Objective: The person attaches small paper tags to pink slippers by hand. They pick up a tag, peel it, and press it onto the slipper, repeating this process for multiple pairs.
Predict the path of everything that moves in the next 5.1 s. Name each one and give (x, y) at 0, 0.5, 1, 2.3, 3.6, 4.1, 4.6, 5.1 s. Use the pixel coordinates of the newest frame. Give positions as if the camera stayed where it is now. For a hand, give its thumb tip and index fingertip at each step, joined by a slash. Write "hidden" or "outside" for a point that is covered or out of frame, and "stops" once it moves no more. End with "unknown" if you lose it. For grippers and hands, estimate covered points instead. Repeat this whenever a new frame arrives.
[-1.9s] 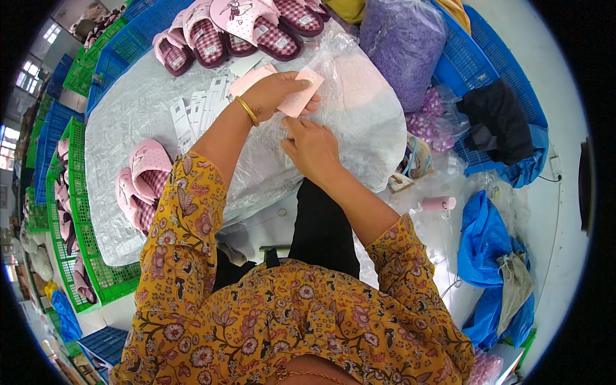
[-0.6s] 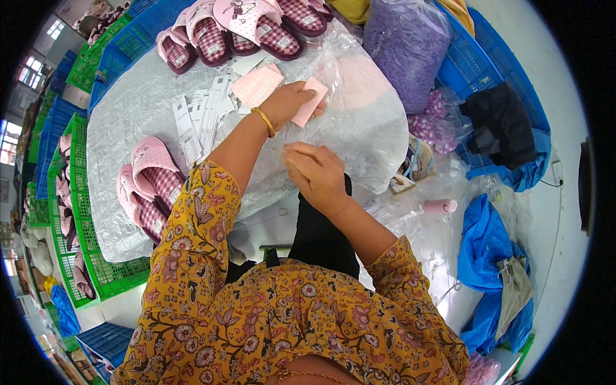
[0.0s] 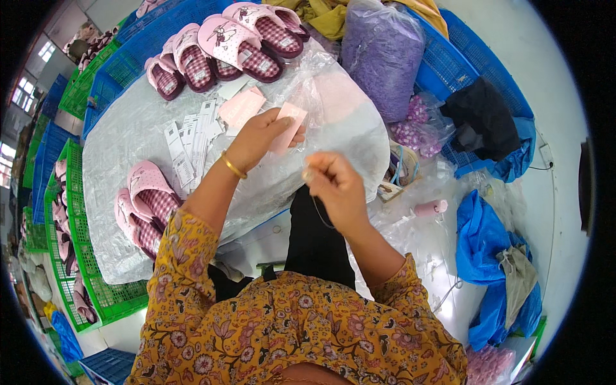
pink paper tag: (287, 128) (267, 150) (268, 154) (256, 237) hidden hidden hidden hidden
long white barcode tag: hidden (201, 141) (201, 141) (201, 141) (191, 165) (212, 189) (208, 194) (214, 215)
thin tag string: (319, 210) (306, 224) (308, 232) (268, 217) (241, 198) hidden hidden hidden
left hand: (290, 119)/(298, 119) (255, 141)/(270, 133) (254, 149)/(270, 137) (259, 215)/(256, 212) (181, 198)/(179, 197) (209, 230)/(192, 208) (207, 213)/(208, 206) (221, 221)/(218, 209)
right hand: (305, 176)/(308, 162) (288, 184)/(296, 162) (289, 184)/(290, 178) (280, 218)/(277, 206) (238, 191)/(239, 189) (222, 181)/(224, 179) (220, 196)/(222, 189) (223, 214)/(220, 207)

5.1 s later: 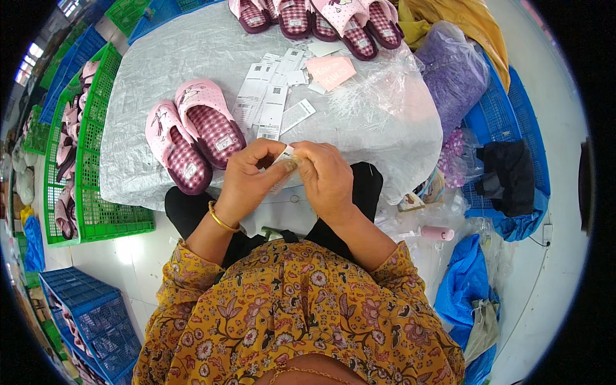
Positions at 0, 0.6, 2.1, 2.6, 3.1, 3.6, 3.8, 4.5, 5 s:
long white barcode tag: (284, 157) (282, 161) (311, 145) (330, 149) (326, 127) (329, 135) (328, 137) (328, 155) (339, 153)
small white label: hidden hidden hidden (314, 91) (313, 99) (319, 106) (320, 107) (326, 136) hidden
left hand: (288, 166)/(289, 153) (279, 149)/(277, 148) (296, 115)/(294, 102) (306, 99)/(301, 95) (303, 97)/(303, 91) (316, 114)/(310, 109) (316, 116)/(311, 112) (319, 137)/(316, 136) (302, 90)/(302, 79)
right hand: (297, 159)/(300, 151) (304, 155)/(310, 140) (317, 164)/(319, 159) (332, 151)/(339, 137) (330, 126)/(340, 108) (329, 125)/(336, 106) (328, 127)/(334, 109) (326, 152)/(330, 144) (338, 145)/(338, 136)

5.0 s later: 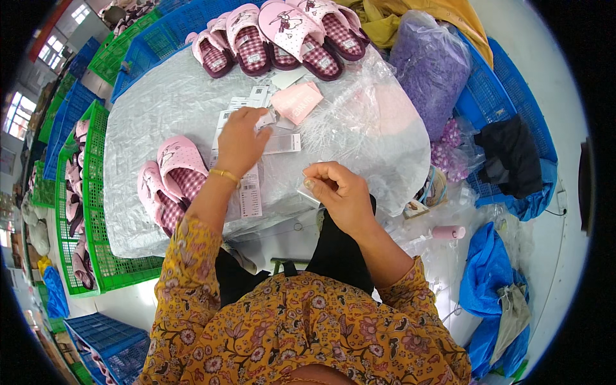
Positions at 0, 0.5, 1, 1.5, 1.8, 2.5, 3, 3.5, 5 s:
pair of pink slippers: (172, 181) (172, 181) (172, 181) (172, 181) (172, 181) (174, 193) (179, 188) (180, 189) (171, 190)
long white barcode tag: (309, 194) (313, 187) (296, 191) (293, 193) (277, 218) (231, 246) (241, 230) (225, 236) hidden
small QR code tag: (267, 118) (264, 114) (283, 158) (283, 175) (278, 233) hidden hidden hidden hidden
left hand: (270, 130)/(268, 118) (255, 115)/(252, 112) (271, 162)/(273, 149) (273, 179)/(278, 170) (267, 190)/(266, 187) (173, 193)/(174, 184) (179, 188)/(182, 182) (180, 190)/(185, 180) (168, 180)/(166, 176)
right hand: (310, 184)/(309, 174) (311, 185)/(310, 178) (289, 168)/(296, 146) (285, 179)/(292, 166) (297, 218)/(303, 203) (224, 229)/(225, 225) (197, 187)/(199, 177) (197, 197)/(199, 184) (186, 179)/(188, 175)

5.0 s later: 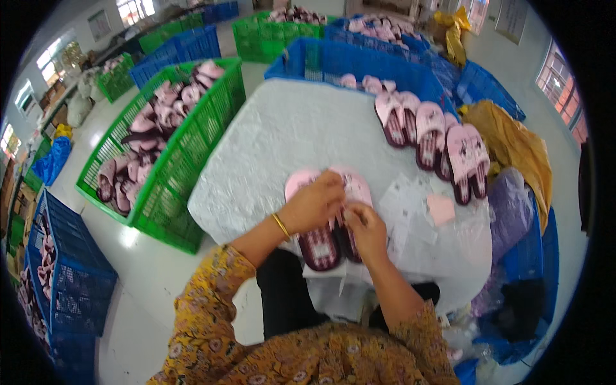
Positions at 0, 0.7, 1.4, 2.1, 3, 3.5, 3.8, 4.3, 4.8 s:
pink paper tag: hidden hidden hidden hidden hidden (339, 237) (344, 224) (338, 233) (332, 234)
long white barcode tag: hidden (346, 275) (345, 273) hidden (355, 268) (369, 254) (385, 217) (364, 222) hidden
left hand: (337, 202)/(339, 198) (311, 217)/(321, 211) (314, 216)/(322, 210) (320, 217)/(321, 213) (312, 203)/(310, 199) (310, 207)/(310, 203) (312, 205)/(312, 204) (319, 205)/(322, 207) (325, 216)/(326, 216)
right hand: (346, 212)/(346, 209) (325, 228)/(330, 217) (332, 223)/(336, 213) (334, 216)/(338, 209) (355, 277)/(361, 261) (372, 239)/(370, 235) (415, 213)/(416, 202) (365, 228)/(368, 221) (354, 234)/(357, 228)

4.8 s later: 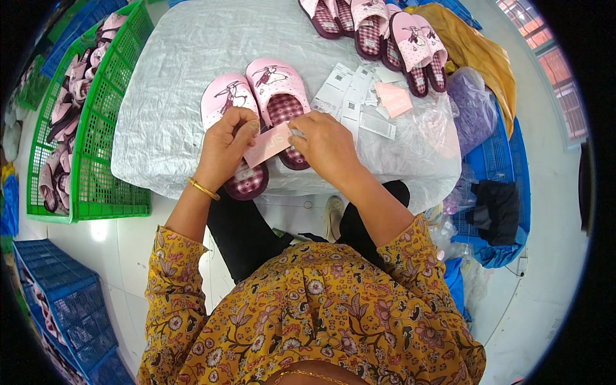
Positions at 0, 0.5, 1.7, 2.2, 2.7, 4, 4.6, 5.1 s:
pair of pink slippers: (255, 123) (255, 123) (255, 123) (255, 123) (252, 125) (373, 23) (379, 29) (379, 29)
pair of pink slippers: (419, 51) (419, 51) (419, 51) (419, 51) (419, 51) (419, 51) (411, 52) (346, 58)
left hand: (254, 125)/(256, 124) (263, 131)/(265, 128) (277, 136)/(275, 133) (274, 135)/(277, 129) (201, 129)/(200, 125) (190, 152)/(191, 147) (186, 150)/(188, 146) (276, 138)/(260, 101)
right hand: (295, 140)/(298, 131) (293, 132)/(290, 124) (289, 138)/(291, 130) (285, 141)/(288, 135) (259, 121)/(262, 93) (374, 35)/(390, 23) (423, 64)/(430, 61) (375, 65)/(379, 50)

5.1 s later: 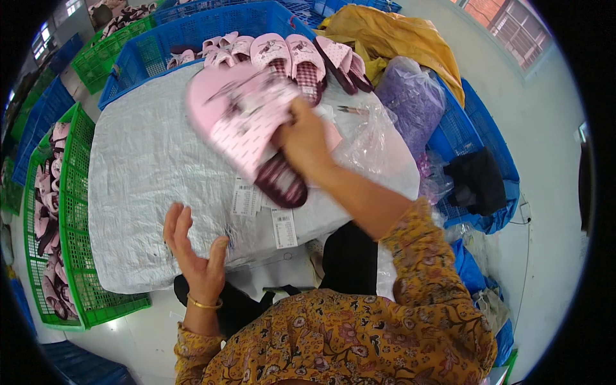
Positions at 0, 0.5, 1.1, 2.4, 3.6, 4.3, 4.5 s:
pair of pink slippers: (250, 127) (186, 216) stops
pink paper tag: hidden (318, 142) (315, 135) (318, 142) (306, 182) (382, 173) (378, 172)
left hand: (210, 236)/(182, 212) (143, 240)/(142, 228) (143, 241)/(143, 231) (215, 224)/(205, 206) (289, 162)/(290, 163) (374, 155)/(372, 160) (368, 154)/(366, 160)
right hand: (279, 123)/(279, 104) (200, 208)/(201, 195) (316, 153)/(317, 146) (313, 141)/(322, 140) (349, 201)/(352, 194) (363, 222)/(362, 217) (364, 220)/(368, 213)

